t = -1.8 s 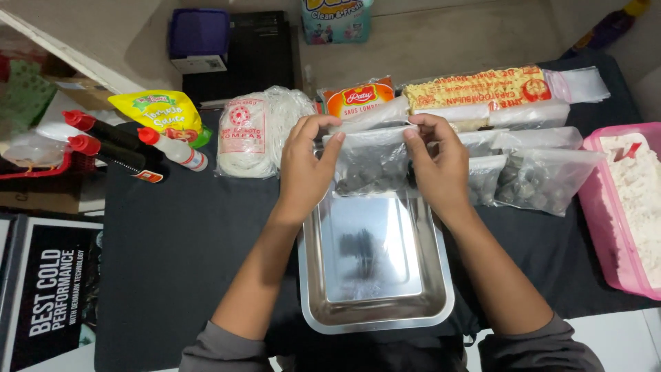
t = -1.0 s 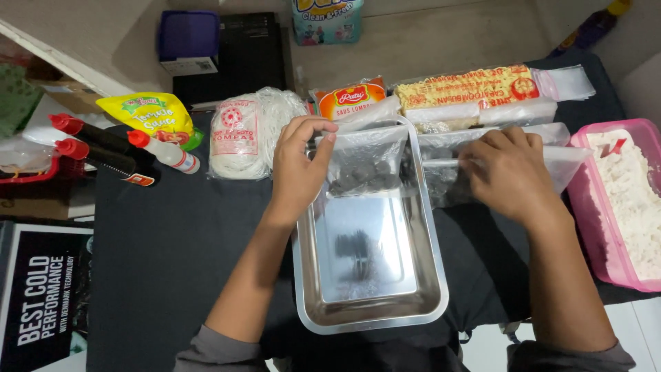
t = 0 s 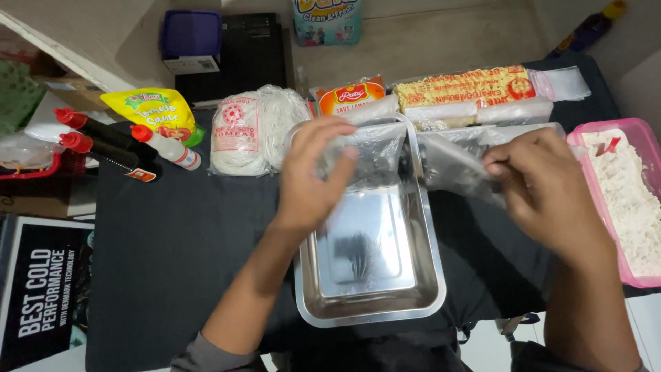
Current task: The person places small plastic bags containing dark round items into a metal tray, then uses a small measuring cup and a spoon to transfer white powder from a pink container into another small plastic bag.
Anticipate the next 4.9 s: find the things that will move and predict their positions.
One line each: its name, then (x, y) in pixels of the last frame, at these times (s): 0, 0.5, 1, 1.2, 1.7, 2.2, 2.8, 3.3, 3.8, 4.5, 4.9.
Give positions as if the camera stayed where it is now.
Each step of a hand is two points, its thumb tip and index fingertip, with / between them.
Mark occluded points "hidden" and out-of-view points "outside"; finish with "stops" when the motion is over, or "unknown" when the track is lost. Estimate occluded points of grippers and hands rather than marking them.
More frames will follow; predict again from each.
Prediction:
small clear bag of dark balls: (367, 114) (367, 114) (367, 114) (367, 114) (367, 114) (367, 114) (367, 114) (359, 121) (358, 119) (362, 121) (360, 126)
small clear bag of dark balls: (465, 174) (387, 211) (383, 188) (381, 186) (369, 187) stops
left hand: (352, 149)/(355, 133) (370, 184)/(373, 174) (345, 175)/(358, 167) (340, 179)/(350, 182) (338, 169)/(336, 171) (328, 162)/(322, 148) (316, 146)/(312, 124) (314, 125)/(321, 120) (317, 118)/(321, 120) (319, 131)/(336, 120) (321, 140)/(331, 125)
right hand: (498, 169)/(488, 166) (450, 167)/(432, 143) (448, 160)/(435, 151) (447, 158)/(436, 152) (415, 160)/(413, 160) (403, 156)/(407, 143) (417, 148)/(420, 132) (399, 108)/(395, 92) (400, 104)/(390, 96) (400, 99)/(393, 92) (400, 117)/(393, 98)

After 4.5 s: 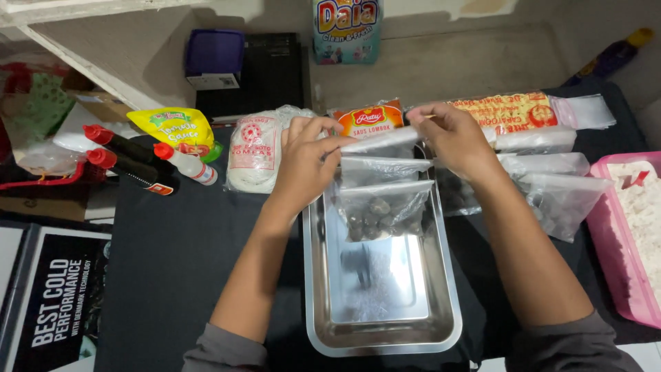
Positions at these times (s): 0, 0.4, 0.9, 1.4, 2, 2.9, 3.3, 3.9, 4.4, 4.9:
small clear bag of dark balls: (562, 204) (562, 204) (562, 204) (562, 204) (576, 218) (394, 255) (400, 258) (385, 251) (390, 238) (391, 236)
left hand: (336, 153)/(355, 143) (338, 161)/(349, 147) (339, 153)/(339, 151) (337, 151)/(342, 131) (356, 160)/(366, 154) (355, 235)/(360, 224) (360, 244)/(365, 232) (357, 234)/(366, 221) (359, 220)/(361, 207) (354, 213)/(355, 202)
right hand: (419, 124)/(412, 116) (419, 142)/(411, 122) (417, 135)/(411, 127) (553, 167)/(537, 147) (607, 216)/(592, 212) (431, 236)/(423, 220) (450, 236)/(447, 203) (421, 224)/(420, 216) (423, 210)/(429, 194) (430, 210)/(433, 187)

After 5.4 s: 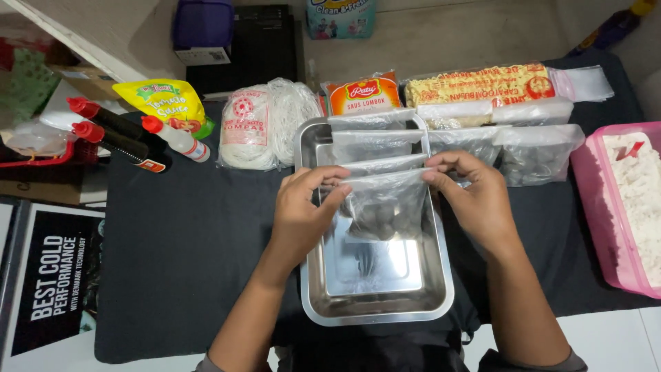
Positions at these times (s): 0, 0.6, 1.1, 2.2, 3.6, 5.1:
small clear bag of dark balls: (536, 155) (536, 155) (541, 160) (401, 280) (387, 251) (391, 245)
left hand: (350, 188)/(348, 176) (344, 185)/(348, 177) (331, 179)/(338, 174) (374, 263)/(387, 244) (344, 232)/(360, 225) (358, 237)/(361, 222)
right hand: (423, 176)/(426, 163) (523, 147)/(516, 138) (554, 148)/(557, 133) (433, 270)/(420, 256) (430, 254)/(427, 227) (432, 232)/(432, 214)

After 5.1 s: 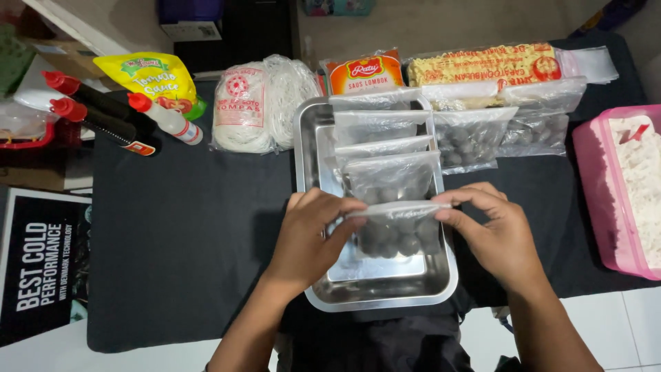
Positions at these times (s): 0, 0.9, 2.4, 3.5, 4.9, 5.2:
small clear bag of dark balls: (398, 229) (396, 231) (401, 256) (401, 256) (398, 223) (398, 225)
small clear bag of dark balls: (471, 139) (471, 139) (431, 208) (399, 264) stops
left hand: (363, 222)/(366, 207) (355, 215)/(355, 199) (381, 225)/(375, 160) (364, 251)/(366, 250) (349, 209)/(354, 190) (363, 225)/(362, 201)
right hand: (436, 217)/(437, 198) (446, 209)/(443, 189) (496, 187)/(489, 192) (436, 248)/(439, 241) (451, 208)/(437, 193) (444, 209)/(439, 208)

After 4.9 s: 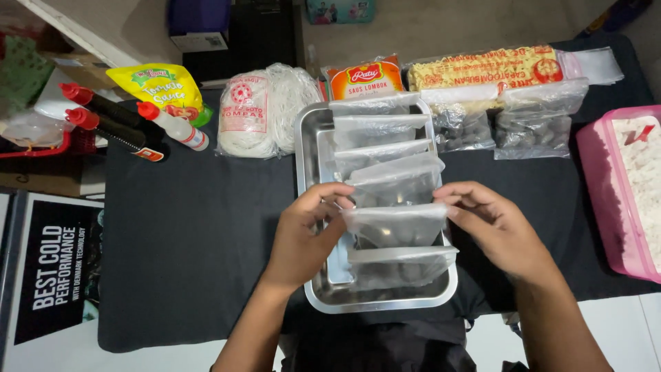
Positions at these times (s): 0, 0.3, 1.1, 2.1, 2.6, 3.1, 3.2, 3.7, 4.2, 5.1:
small clear bag of dark balls: (536, 122) (536, 122) (536, 122) (536, 122) (536, 122) (536, 122) (536, 122) (536, 122) (526, 129) (425, 243)
left hand: (347, 213)/(352, 194) (361, 228)/(359, 204) (359, 225)/(365, 215) (330, 246)/(335, 215) (337, 238)/(343, 209) (331, 225)/(339, 221) (330, 222)/(338, 219) (334, 221)/(342, 215) (334, 217)/(343, 210) (391, 239)/(415, 225)
right hand: (450, 211)/(436, 196) (443, 212)/(438, 211) (452, 243)/(440, 212) (465, 234)/(459, 203) (454, 223)/(442, 209) (454, 220)/(441, 210) (458, 216)/(444, 208) (511, 158)/(501, 157) (540, 119)/(544, 97) (443, 247)/(440, 221)

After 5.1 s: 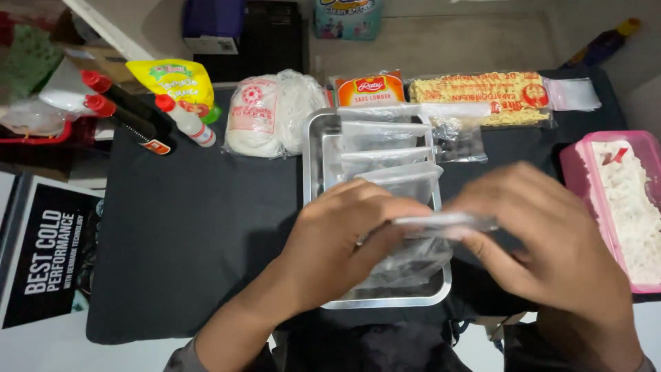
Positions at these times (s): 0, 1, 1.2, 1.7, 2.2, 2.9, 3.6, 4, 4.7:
small clear bag of dark balls: (434, 232) (415, 197) (411, 202) (383, 186) (370, 196) (324, 214) (329, 144) (335, 164) (336, 161)
left hand: (406, 224)/(428, 212) (373, 188)/(392, 179) (369, 178)/(392, 184) (362, 170)/(359, 167) (317, 184)/(336, 166) (299, 176)/(301, 174) (293, 124)/(302, 109) (330, 100)/(336, 90) (346, 105)/(344, 92)
right hand: (450, 236)/(447, 213) (460, 158)/(451, 134) (458, 161)/(449, 137) (441, 181)/(449, 152) (412, 168)/(404, 116) (364, 176)/(363, 160) (361, 143)/(355, 138) (349, 168)/(342, 157) (343, 176)/(343, 169)

